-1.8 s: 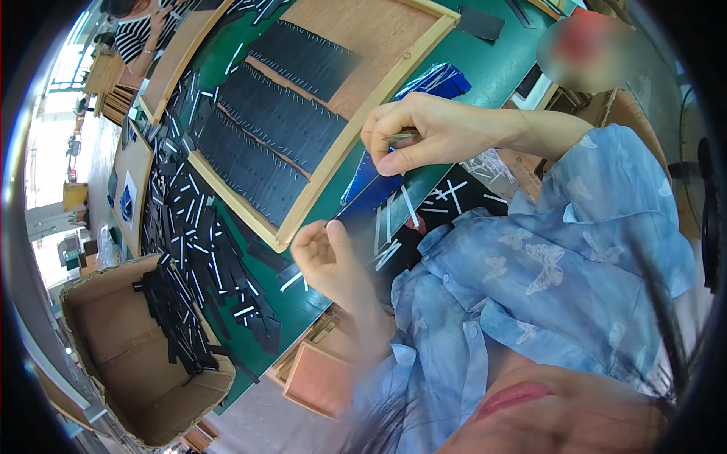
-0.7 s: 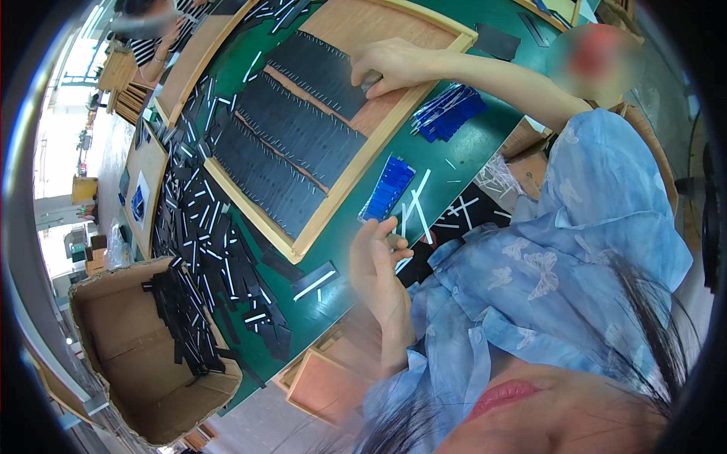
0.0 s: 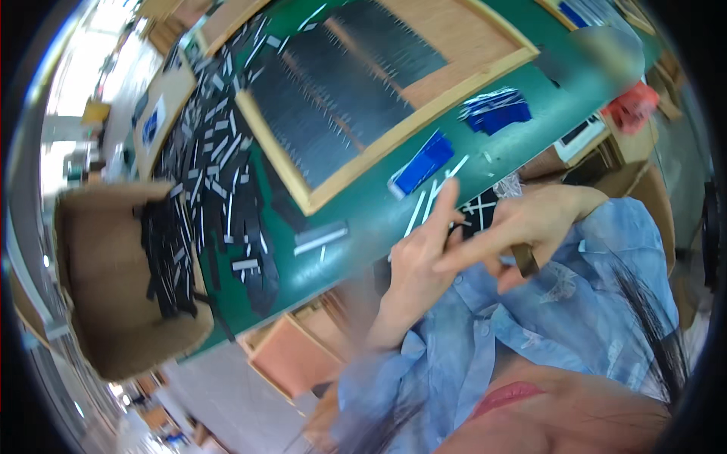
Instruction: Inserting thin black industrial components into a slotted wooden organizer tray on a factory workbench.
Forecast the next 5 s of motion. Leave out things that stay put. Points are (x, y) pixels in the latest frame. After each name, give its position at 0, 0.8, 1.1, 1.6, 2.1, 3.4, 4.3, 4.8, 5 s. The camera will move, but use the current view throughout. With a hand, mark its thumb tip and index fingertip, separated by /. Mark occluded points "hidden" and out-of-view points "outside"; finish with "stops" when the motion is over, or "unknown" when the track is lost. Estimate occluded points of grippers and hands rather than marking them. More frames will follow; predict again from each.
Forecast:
small metal scraper blade: (525, 260) (477, 247) (480, 247) (454, 245) (472, 106) (471, 155) (487, 186) stops
black backing strip: hidden (256, 293) (257, 297) (302, 272) (417, 209) (351, 228) (409, 201) (423, 201) (422, 202)
blue solar cell strip: hidden hidden hidden hidden hidden (432, 159) (422, 209) stops
left hand: (455, 234)/(449, 185) (271, 310)/(257, 307) (265, 315)/(257, 318) (357, 246)/(377, 223) (390, 206)/(403, 186) (314, 257)/(326, 233) (330, 240)/(380, 203) (372, 217)/(385, 203) (365, 216)/(381, 203)
right hand: (512, 289)/(451, 267) (474, 282)/(420, 269) (472, 278)/(439, 269) (444, 236)/(434, 231) (426, 193)/(424, 175) (459, 160)/(445, 147) (463, 198)/(445, 180) (458, 206)/(443, 185) (459, 209)/(443, 188)

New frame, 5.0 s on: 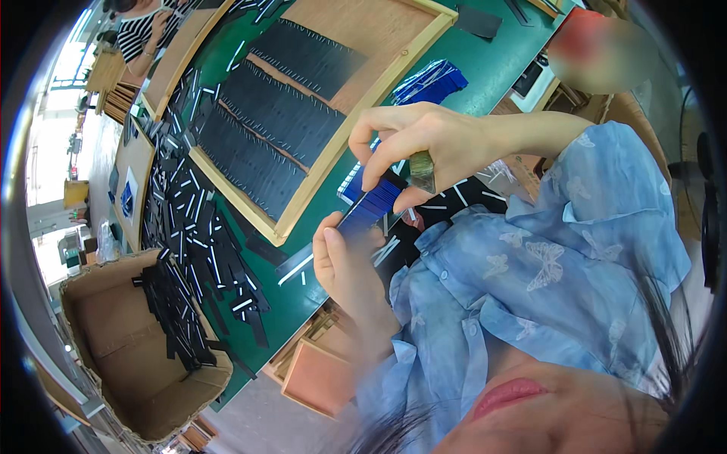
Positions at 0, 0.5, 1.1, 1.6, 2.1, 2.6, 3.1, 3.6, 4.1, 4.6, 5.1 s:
small metal scraper blade: (421, 170) (421, 170) (420, 171) (377, 151) (427, 96) (357, 59) (353, 63) (357, 83) (363, 114) (371, 162) (390, 93)
black backing strip: (368, 204) (366, 205) (365, 205) (367, 200) (374, 187) (342, 80) (339, 90) (352, 79) stops
blue solar cell strip: (373, 208) (369, 209) (368, 210) (369, 210) (379, 191) hidden hidden hidden hidden hidden hidden
black backing strip: hidden hidden hidden hidden hidden hidden hidden (246, 310) (263, 265) (353, 200) (373, 212)
left hand: (323, 231)/(338, 214) (321, 232)/(336, 213) (319, 232)/(335, 212) (336, 228)/(340, 211) (334, 212)/(340, 210) (326, 212)/(351, 181) (333, 236)/(345, 212) (256, 300)/(226, 318) (302, 255)/(211, 281) (365, 221)/(360, 215) (345, 223)/(350, 202)
right hand: (405, 202)/(380, 187) (404, 203)/(378, 187) (402, 207)/(375, 190) (368, 200)/(354, 158) (397, 148)/(388, 142) (363, 70)/(348, 59) (356, 73)/(341, 66) (415, 62)/(437, 62) (375, 168)/(353, 136) (352, 204)/(350, 192) (366, 198)/(356, 180)

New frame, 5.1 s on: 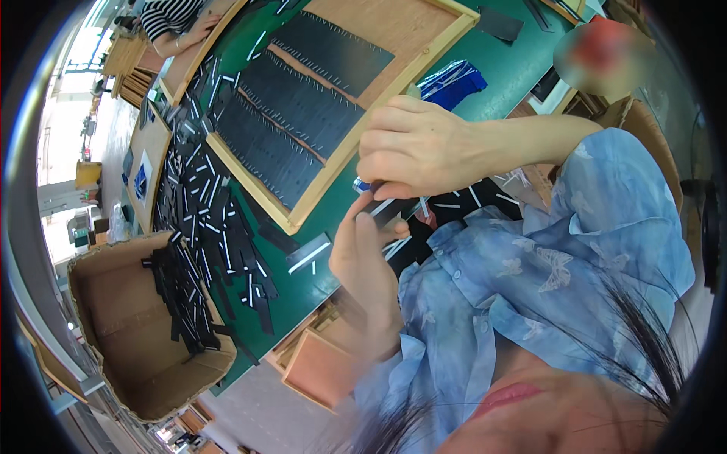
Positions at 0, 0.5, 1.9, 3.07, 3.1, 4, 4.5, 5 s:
small metal scraper blade: (412, 91) (460, 200) (450, 159) (441, 156) (441, 156) (441, 143) (393, 66) (387, 59)
black backing strip: (389, 207) (342, 214) (375, 190) (386, 191) (386, 191) (399, 193) (360, 87) (374, 81)
blue solar cell strip: hidden (390, 161) (392, 194) (388, 196) (388, 196) (402, 196) hidden hidden
left hand: (361, 215)/(367, 195) (313, 239)/(315, 223) (309, 239)/(351, 201) (342, 213)/(353, 197) (341, 214)/(352, 197) (346, 216)/(342, 210) (351, 196)/(382, 166) (369, 217)/(375, 197)
right hand: (383, 192)/(375, 173) (457, 198)/(449, 199) (431, 175)/(406, 160) (424, 189)/(403, 171) (423, 189)/(402, 172) (418, 174)/(425, 163) (387, 96)/(369, 71) (393, 74)/(377, 62)

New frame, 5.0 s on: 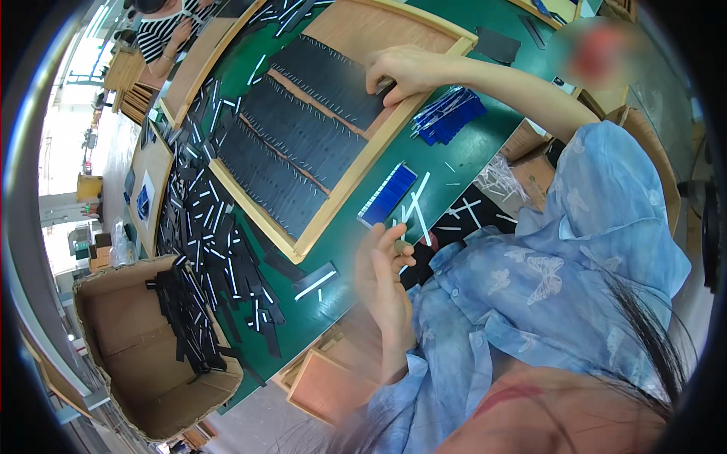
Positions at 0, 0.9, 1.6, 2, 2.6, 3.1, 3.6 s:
small metal scraper blade: (385, 85) (559, 287) (475, 258) (462, 256) (385, 242) (385, 232) hidden
black backing strip: hidden hidden (254, 341) (237, 337) (346, 273) (363, 246) (342, 253)
left hand: (373, 248)/(377, 227) (343, 287)/(332, 277) (259, 343)/(259, 348) (247, 342)/(246, 333) (361, 275)/(382, 261) (350, 254)/(348, 233) (316, 279)/(315, 258)
right hand: (392, 100)/(376, 89) (549, 318)/(537, 340) (486, 295)/(466, 311) (460, 293)/(445, 295) (375, 289)/(334, 264) (404, 245)/(367, 218) (446, 254)/(431, 246)

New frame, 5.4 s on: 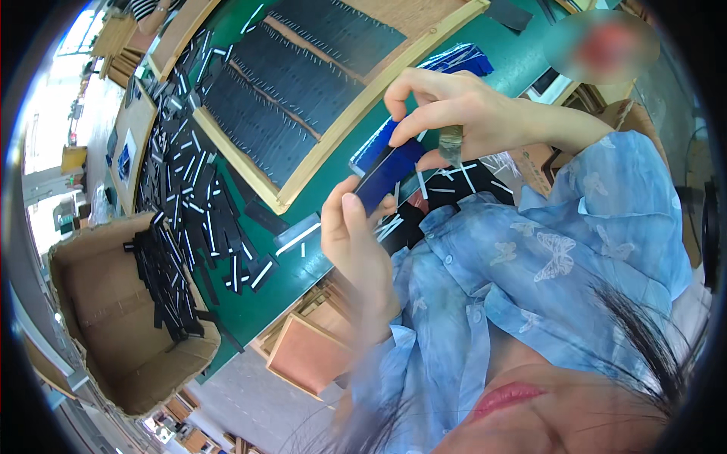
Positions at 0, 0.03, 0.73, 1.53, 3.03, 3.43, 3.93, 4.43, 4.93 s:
small metal scraper blade: (451, 144) (450, 142) (447, 140) (464, 97) outside outside outside outside outside
black backing strip: (379, 171) (378, 172) (383, 174) (393, 168) (394, 57) stops
left hand: (331, 199)/(354, 175) (334, 199)/(353, 177) (335, 197)/(351, 180) (347, 187)/(353, 180) (361, 227)/(323, 219) (362, 225)/(325, 217) (362, 229)/(329, 219) (363, 229)/(332, 218) (361, 226)/(331, 213)
right hand: (431, 161)/(408, 143) (430, 163)/(408, 145) (429, 173)/(402, 144) (432, 147)/(414, 131) outside outside outside outside outside

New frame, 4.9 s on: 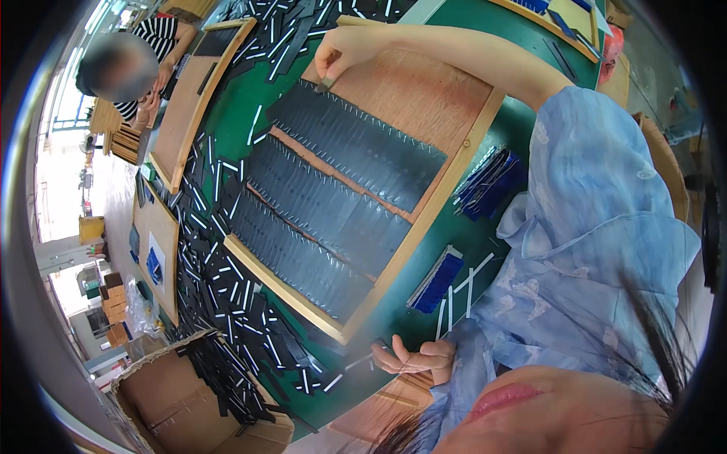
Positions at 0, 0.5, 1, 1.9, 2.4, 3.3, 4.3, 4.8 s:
small metal scraper blade: (323, 86) (333, 91) (341, 97) (361, 108) (372, 117) (387, 124) (419, 110) (539, 125)
left hand: (421, 346)/(391, 337) (418, 346)/(390, 336) (416, 346)/(390, 335) (417, 346)/(388, 335) (416, 348)/(388, 334) (419, 343)/(388, 333) (291, 349)/(271, 358) (221, 363)/(220, 369)
right hand: (332, 76)/(331, 77) (342, 81)/(339, 81) (348, 86)/(346, 87) (369, 96)/(365, 97) (381, 105)/(377, 107) (396, 110)/(391, 113) (419, 125)/(396, 134) (524, 141)/(495, 133)

